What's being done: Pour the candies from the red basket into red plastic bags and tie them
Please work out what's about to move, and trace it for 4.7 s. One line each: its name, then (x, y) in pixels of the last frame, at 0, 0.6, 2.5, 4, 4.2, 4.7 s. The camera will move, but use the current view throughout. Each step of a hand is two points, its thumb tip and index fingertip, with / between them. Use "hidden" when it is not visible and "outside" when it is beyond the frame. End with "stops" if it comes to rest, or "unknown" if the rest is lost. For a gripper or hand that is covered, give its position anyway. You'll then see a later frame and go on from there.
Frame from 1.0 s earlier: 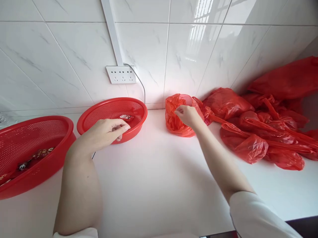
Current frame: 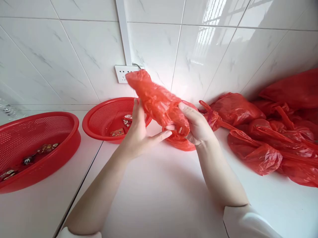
red plastic bag with handles: (159, 102) (110, 89) (162, 135) (148, 159) (152, 157) (151, 164)
red bag holding spare bags: (184, 132) (188, 132) (198, 117) stops
right hand: (179, 102)/(168, 108) (173, 148)/(171, 143) (174, 118)/(177, 106) (176, 149)/(174, 154) (165, 148)/(162, 152) (175, 163)/(170, 163)

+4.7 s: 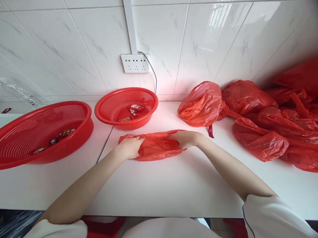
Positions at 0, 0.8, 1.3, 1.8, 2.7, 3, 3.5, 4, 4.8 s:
red plastic colander basket: (127, 108) (127, 108) (128, 104) (141, 101) (143, 96) stops
red and white snack packets: (137, 107) (137, 107) (137, 107) (137, 107) (165, 114) (163, 118) (166, 111) (164, 108) (160, 141)
left hand: (141, 153)/(147, 141) (146, 137)/(147, 131) (137, 129)/(140, 126) (141, 136)/(146, 133) stops
right hand: (176, 146)/(172, 146) (168, 150)/(158, 131) (157, 134)/(150, 127) (159, 126)/(159, 128) (163, 106)/(161, 109) (162, 107)/(158, 114) (168, 102)/(163, 107) (160, 118)/(160, 114) (167, 144)/(162, 141)

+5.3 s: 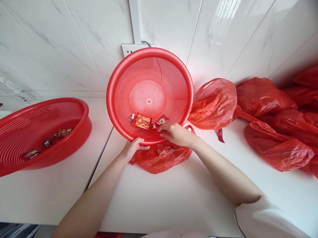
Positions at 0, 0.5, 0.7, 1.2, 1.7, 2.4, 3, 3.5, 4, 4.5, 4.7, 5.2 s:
red plastic colander basket: (150, 97) (147, 85) (135, 81) (138, 82) (165, 93) (159, 88) (155, 89) (150, 90) (150, 92) (151, 94) (151, 93) (147, 93)
red and yellow snack packet: (143, 122) (143, 122) (143, 122) (143, 122) (155, 125) (160, 128) (162, 140) (163, 141) (164, 142) (157, 129) (155, 131) (157, 129)
left hand: (145, 139)/(148, 135) (142, 138)/(144, 129) (138, 135)/(139, 126) (140, 135)/(141, 129) (150, 145)/(154, 135) (146, 141)/(148, 131) (145, 140)/(146, 135) (143, 138)/(145, 134) (144, 139)/(145, 134) (144, 139)/(146, 131) (143, 138)/(146, 131) (142, 138)/(144, 135)
right hand: (162, 136)/(158, 134) (162, 128)/(156, 124) (163, 126)/(160, 120) (163, 139)/(156, 138) (158, 135)/(157, 118) (162, 126)/(158, 130) (164, 139)/(169, 145) (162, 143)/(159, 143) (163, 143)/(162, 145) (164, 135)/(163, 129) (164, 128)/(163, 131) (164, 125)/(162, 126)

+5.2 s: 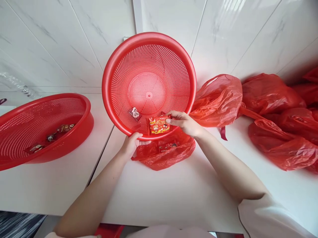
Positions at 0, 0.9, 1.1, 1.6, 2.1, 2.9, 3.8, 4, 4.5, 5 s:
red plastic bag with handles: (164, 153) (162, 163) (160, 156) (166, 145) stops
red plastic colander basket: (149, 88) (147, 87) (134, 77) (136, 77) (156, 86) (137, 90) (109, 73) (125, 73) (139, 79) (120, 72)
red and yellow snack packet: (159, 125) (167, 167) (163, 146) stops
tiny red wrapped candy: (155, 120) (155, 120) (155, 120) (155, 120) (160, 121) (165, 122) (163, 135) hidden hidden hidden
dark red candy with white logo: (135, 113) (135, 113) (135, 113) (135, 113) (135, 113) (135, 113) (135, 113) (135, 113) (156, 128) (169, 124)
left hand: (144, 134)/(146, 131) (143, 133)/(145, 131) (140, 132)/(142, 127) (142, 132)/(144, 129) (148, 134)/(152, 125) (143, 131)/(152, 127) (135, 127)/(137, 125) (144, 132)/(145, 125) (144, 133)/(146, 124) (138, 129)/(138, 125)
right hand: (167, 121)/(164, 122) (173, 161)/(166, 149) (167, 149)/(164, 139) (175, 137)/(172, 137) (161, 129)/(156, 124) (165, 119)/(164, 121) (168, 121)/(164, 119) (164, 123)/(157, 118) (157, 135)/(149, 124) (175, 128)/(162, 123)

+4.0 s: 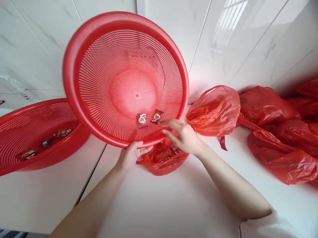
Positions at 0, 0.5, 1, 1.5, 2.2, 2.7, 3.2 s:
red plastic colander basket: (129, 83) (142, 88) (125, 80) (150, 88) (112, 85) (118, 85) (126, 88)
dark red candy with white logo: (142, 120) (156, 137) (168, 134) (166, 139) (163, 145) stops
dark red wrapped candy: (157, 117) (157, 117) (157, 117) (160, 132) (168, 128) (170, 122) (167, 139)
left hand: (144, 141)/(145, 133) (144, 142)/(147, 133) (138, 137)/(138, 133) (144, 140)/(145, 130) (126, 131)/(125, 131) (129, 132)/(130, 132) (130, 133)/(131, 133)
right hand: (164, 132)/(158, 127) (157, 145)/(150, 132) (176, 138)/(163, 131) (162, 143)/(157, 131) (174, 132)/(174, 132) (177, 124)/(176, 123) (182, 136)/(170, 119)

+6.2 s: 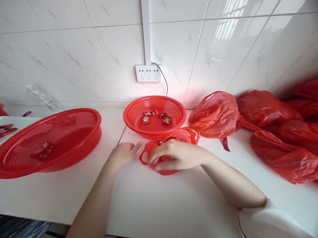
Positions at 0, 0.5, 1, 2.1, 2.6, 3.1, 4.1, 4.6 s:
red plastic bag with handles: (170, 151) (171, 152) (191, 140) (178, 146) (170, 144) (173, 143) (187, 131) (189, 156)
left hand: (142, 145)/(133, 155) (148, 148)/(141, 155) (152, 104)/(149, 76) (186, 128)/(186, 128) (175, 113)/(178, 118) (166, 116)/(174, 116) (138, 112)/(142, 103) (151, 133)/(161, 131)
right hand: (158, 169)/(151, 169) (195, 134)/(196, 138) (241, 91)/(228, 94) (194, 126)/(179, 124) (191, 122)/(190, 120) (182, 117)/(177, 104) (241, 87)/(227, 108) (213, 122)/(228, 131)

